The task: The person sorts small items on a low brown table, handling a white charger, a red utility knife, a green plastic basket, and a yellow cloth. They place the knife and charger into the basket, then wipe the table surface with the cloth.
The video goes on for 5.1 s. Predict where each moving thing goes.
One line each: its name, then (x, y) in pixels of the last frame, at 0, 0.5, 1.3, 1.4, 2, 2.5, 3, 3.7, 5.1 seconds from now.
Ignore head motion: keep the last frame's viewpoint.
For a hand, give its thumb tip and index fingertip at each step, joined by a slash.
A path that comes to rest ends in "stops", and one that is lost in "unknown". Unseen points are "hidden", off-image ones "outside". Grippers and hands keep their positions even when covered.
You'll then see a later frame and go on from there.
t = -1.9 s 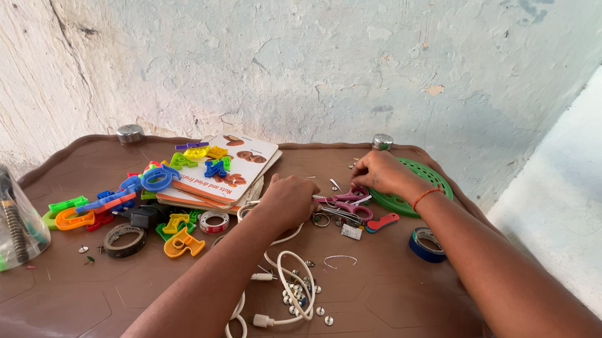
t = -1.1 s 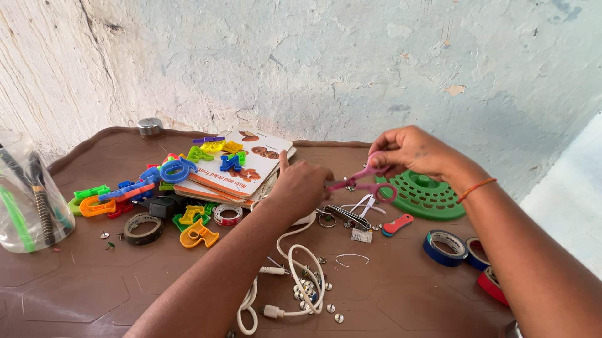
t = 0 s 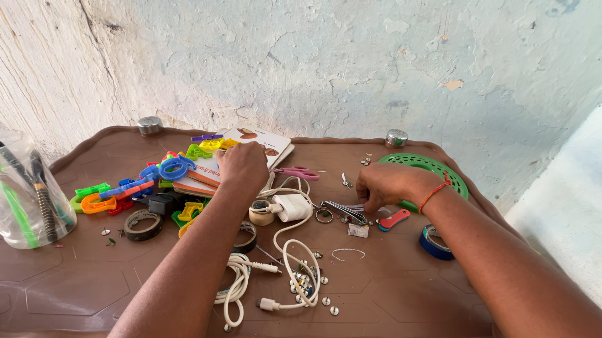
pink scissors: (293, 173) (311, 181) stops
bunch of white paper strips: (359, 207) (360, 174) (336, 162) (337, 170) (507, 150) hidden hidden hidden hidden
left hand: (257, 164)/(257, 165) (327, 164)/(327, 139) (318, 166)/(323, 131) (315, 167)/(321, 129) (334, 191)/(337, 152) (321, 185)/(328, 164) (307, 177)/(317, 163) (319, 182)/(310, 171) (312, 180)/(311, 166)
right hand: (372, 215)/(370, 207) (364, 179)/(362, 178) (336, 151)/(334, 152) (336, 152)/(334, 154) (494, 148)/(492, 140) (515, 234)/(518, 233) (348, 177)/(350, 179) (345, 185)/(357, 183) (344, 180)/(349, 179)

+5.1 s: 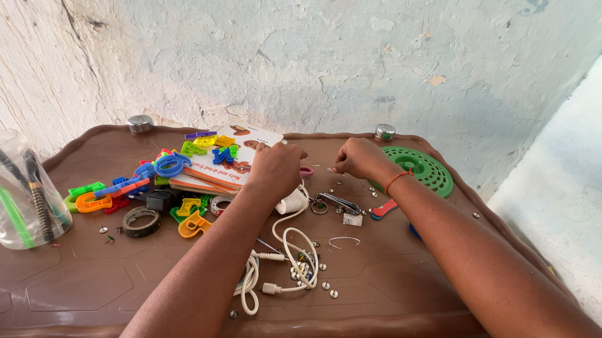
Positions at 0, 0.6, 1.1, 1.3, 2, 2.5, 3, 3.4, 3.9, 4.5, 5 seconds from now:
small white paper scrap: (332, 169) (339, 161) (344, 154) (348, 149) hidden hidden hidden hidden hidden hidden hidden
left hand: (305, 171)/(304, 157) (304, 169)/(305, 157) (303, 170)/(308, 158) (301, 170)/(308, 158) (319, 163)/(320, 141) (543, 297)/(538, 278) outside outside outside outside/(319, 334) (370, 306)/(354, 259)
right hand: (335, 171)/(340, 170) (334, 172)/(348, 171) (347, 154)/(355, 162) (350, 150)/(359, 157) (491, 173)/(494, 183) (498, 244)/(497, 236) (534, 329)/(544, 314) outside outside outside outside/(371, 251)

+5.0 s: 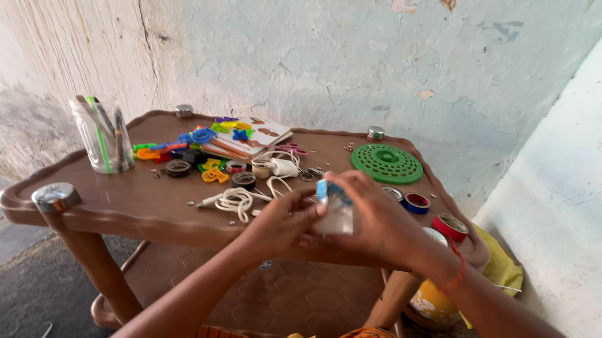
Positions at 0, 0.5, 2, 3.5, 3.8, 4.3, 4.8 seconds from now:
clear plastic box with blue label: (334, 207) (396, 193) (348, 121) (281, 324) (280, 318) (279, 305) (261, 327)
yellow cloth: (297, 335) (297, 335) hidden outside outside outside outside
left hand: (325, 213)/(325, 197) (361, 205)/(354, 184) (349, 176)/(362, 146) (284, 309)/(288, 327) (279, 306)/(286, 316) (262, 303)/(277, 304) (262, 293)/(291, 299)
right hand: (325, 243)/(327, 176) (371, 228)/(370, 169) (395, 144)/(383, 142) outside outside/(352, 326) outside/(268, 326) outside/(269, 322)

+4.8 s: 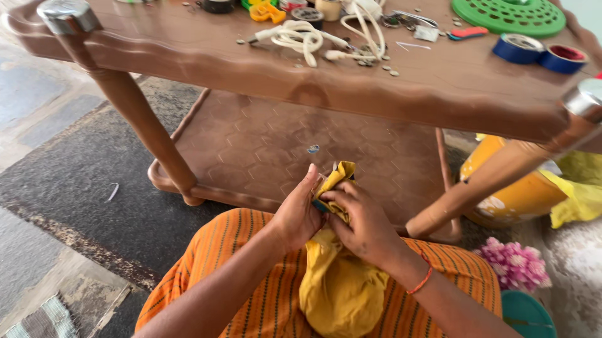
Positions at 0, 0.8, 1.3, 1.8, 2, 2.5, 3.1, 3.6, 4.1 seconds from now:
clear plastic box with blue label: (323, 199) outside outside outside outside outside outside outside outside
yellow cloth: (340, 272) (448, 29) (445, 34) (459, 34) (459, 56) (453, 55) (452, 70) (466, 51) (460, 65)
left hand: (312, 165)/(345, 175) outside outside outside outside outside outside outside outside
right hand: (327, 216)/(321, 196) outside outside outside outside outside outside outside outside

